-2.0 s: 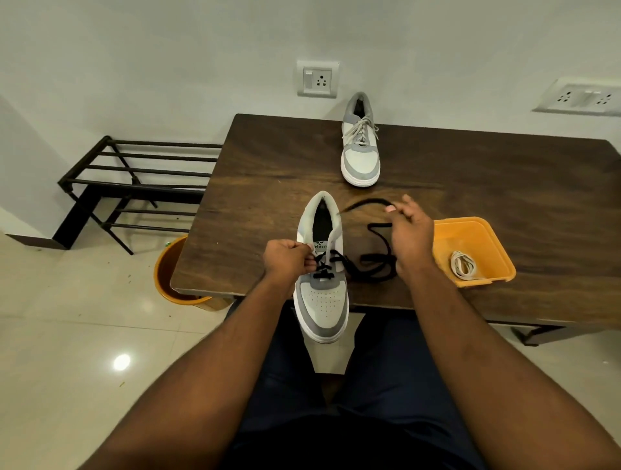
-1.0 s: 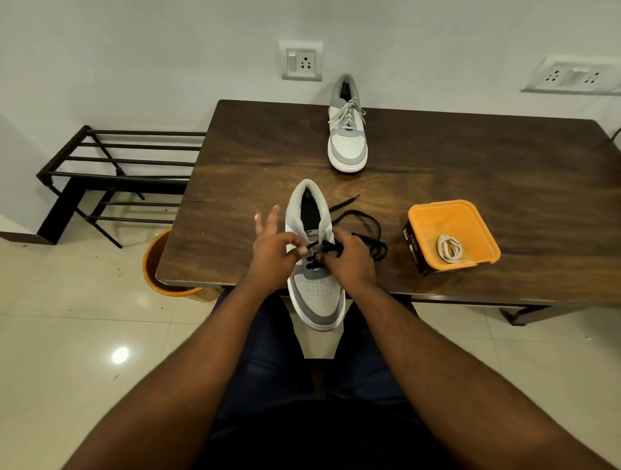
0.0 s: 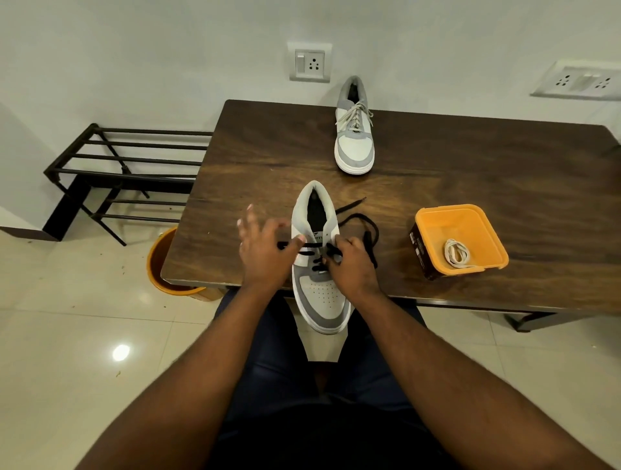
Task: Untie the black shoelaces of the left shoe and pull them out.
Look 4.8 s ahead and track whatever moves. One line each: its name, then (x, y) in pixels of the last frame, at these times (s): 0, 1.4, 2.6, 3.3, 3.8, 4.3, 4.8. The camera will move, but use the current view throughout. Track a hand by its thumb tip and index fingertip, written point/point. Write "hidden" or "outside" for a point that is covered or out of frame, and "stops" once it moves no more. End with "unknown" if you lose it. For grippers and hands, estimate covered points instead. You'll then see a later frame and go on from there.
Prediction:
black shoelace: (328, 249) (309, 246) (328, 252) (318, 261) (311, 259) (317, 258) (321, 258)
left hand: (300, 236)/(294, 230) (232, 228)/(231, 217) (317, 237)/(321, 239) (314, 273)/(309, 248) (314, 268)/(302, 247) stops
right hand: (325, 256)/(330, 241) (323, 257)/(332, 238) (327, 256)/(333, 236) (329, 257)/(330, 247) (315, 252)/(315, 246) (323, 250)/(325, 254) (330, 243)/(331, 236)

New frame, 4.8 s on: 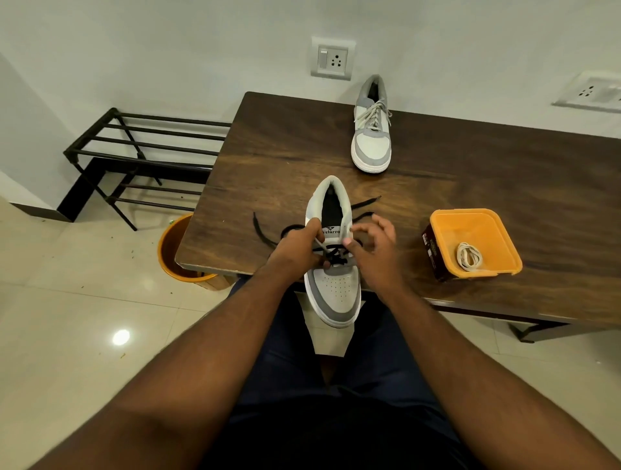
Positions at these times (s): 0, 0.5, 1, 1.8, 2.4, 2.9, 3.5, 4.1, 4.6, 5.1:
black shoelace: (336, 252) (346, 244) (338, 247) (353, 241) (345, 246) (349, 239) (355, 241) (362, 243) (356, 245) (358, 247)
left hand: (325, 262)/(319, 239) (325, 263)/(318, 240) (327, 264)/(318, 240) (324, 263)/(318, 241) (325, 264)/(318, 241) (327, 264)/(318, 240) (334, 249)/(337, 232) (331, 249)/(332, 252) (342, 242)/(341, 244) (338, 235)/(341, 234)
right hand: (346, 237)/(347, 230) (382, 222)/(377, 221) (348, 226)/(345, 229) (393, 194)/(389, 193) (358, 209)/(354, 210) (328, 239)/(325, 241) (358, 233)/(369, 208) (328, 264)/(350, 236) stops

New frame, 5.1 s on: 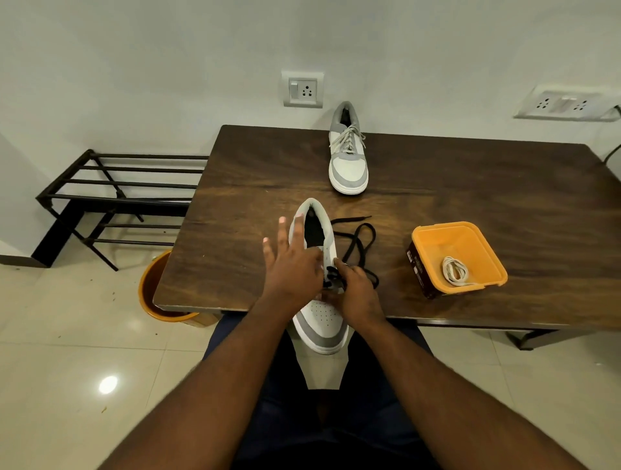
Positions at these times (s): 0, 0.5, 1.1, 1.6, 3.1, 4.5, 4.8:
black shoelace: (342, 271) (326, 271) (328, 274) (334, 274) (323, 279) stops
left hand: (320, 262)/(323, 260) (271, 257)/(278, 261) (299, 255)/(306, 258) (320, 262)/(321, 264) (319, 288)/(311, 226) (324, 297)/(317, 237) (325, 296)/(310, 235)
right hand: (312, 292)/(335, 256) (314, 292)/(335, 257) (314, 292)/(335, 257) (313, 291)/(334, 257) (332, 285)/(332, 273) (319, 272)/(328, 276) (322, 273)/(327, 281)

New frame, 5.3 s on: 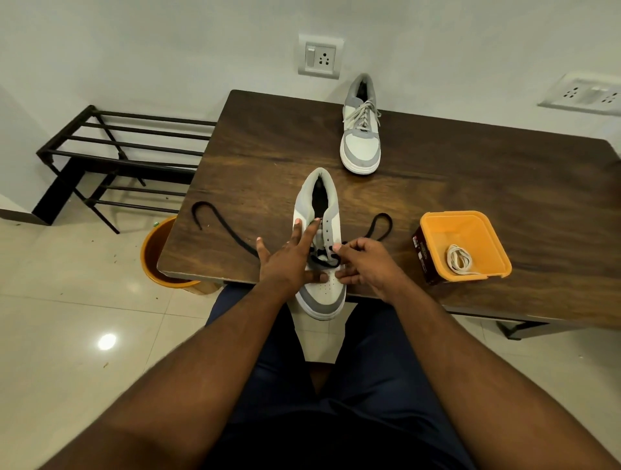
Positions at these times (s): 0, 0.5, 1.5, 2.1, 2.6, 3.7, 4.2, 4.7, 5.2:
black shoelace: (332, 258) (337, 257) (333, 263) (337, 264) (342, 259) (350, 255) (343, 259) (357, 254) (348, 254)
right hand: (334, 245)/(338, 255) (348, 258)/(344, 259) (331, 262)/(331, 263) (329, 254)/(334, 261) (344, 257)/(345, 261) (356, 224)/(362, 205) (337, 251)/(334, 254) (369, 185)/(372, 181) (341, 252)/(337, 256)

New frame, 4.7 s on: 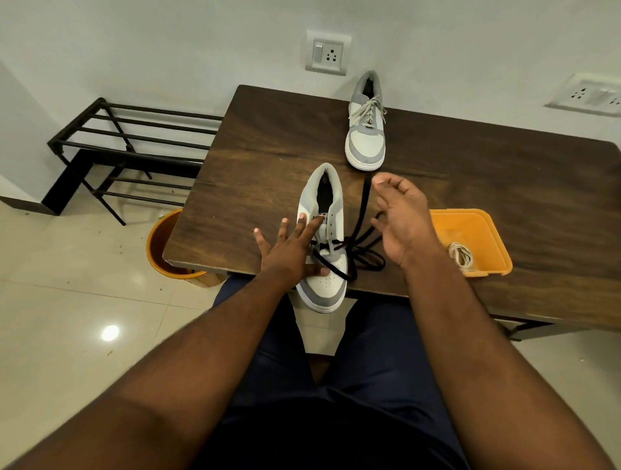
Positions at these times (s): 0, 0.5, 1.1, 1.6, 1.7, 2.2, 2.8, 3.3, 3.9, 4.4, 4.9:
black shoelace: (359, 247) (350, 248) (363, 246) (359, 243) (357, 244) (342, 250) (344, 246) (320, 254) (333, 247) (323, 252) (327, 250)
left hand: (330, 269)/(321, 211) (328, 269)/(321, 212) (329, 269)/(317, 207) (314, 246)/(310, 256) (311, 247)/(308, 257) (302, 275)/(299, 281) (313, 251)/(306, 256) (276, 314)/(269, 309) (316, 261)/(307, 259) (300, 266)/(297, 266) (303, 274)/(300, 274)
right hand: (372, 179)/(375, 175) (343, 246)/(339, 250) (387, 177)/(389, 171) (318, 254)/(331, 234) (315, 255)/(332, 233) (317, 258)/(337, 231) (313, 256)/(332, 240) (313, 260)/(333, 239) (319, 256)/(335, 237) (314, 260)/(335, 239) (314, 260)/(335, 238)

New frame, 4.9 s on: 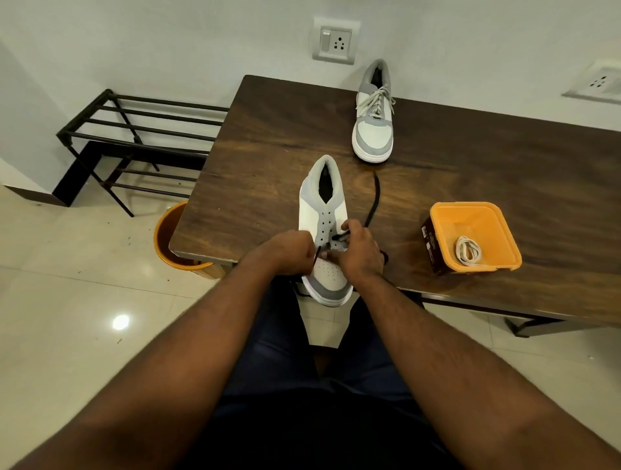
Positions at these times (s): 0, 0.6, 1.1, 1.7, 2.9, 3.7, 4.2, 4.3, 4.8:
black shoelace: (332, 242) (336, 240) (326, 249) (333, 246) (336, 281) (314, 180) (301, 257) (295, 260) (167, 159)
left hand: (308, 266)/(305, 266) (319, 252)/(312, 254) (323, 246)/(301, 252) (322, 295)/(315, 297) (325, 200)/(326, 178) (296, 46)/(324, 68) (275, 175)/(290, 185) (256, 167)/(272, 177) (142, 138)/(154, 134)
right hand: (319, 253)/(341, 230) (322, 252)/(342, 228) (318, 251)/(341, 230) (321, 254)/(341, 229) (363, 263)/(362, 249) (321, 136)/(284, 158) (318, 302)/(325, 311) (316, 297)/(324, 307) (169, 166)/(169, 165)

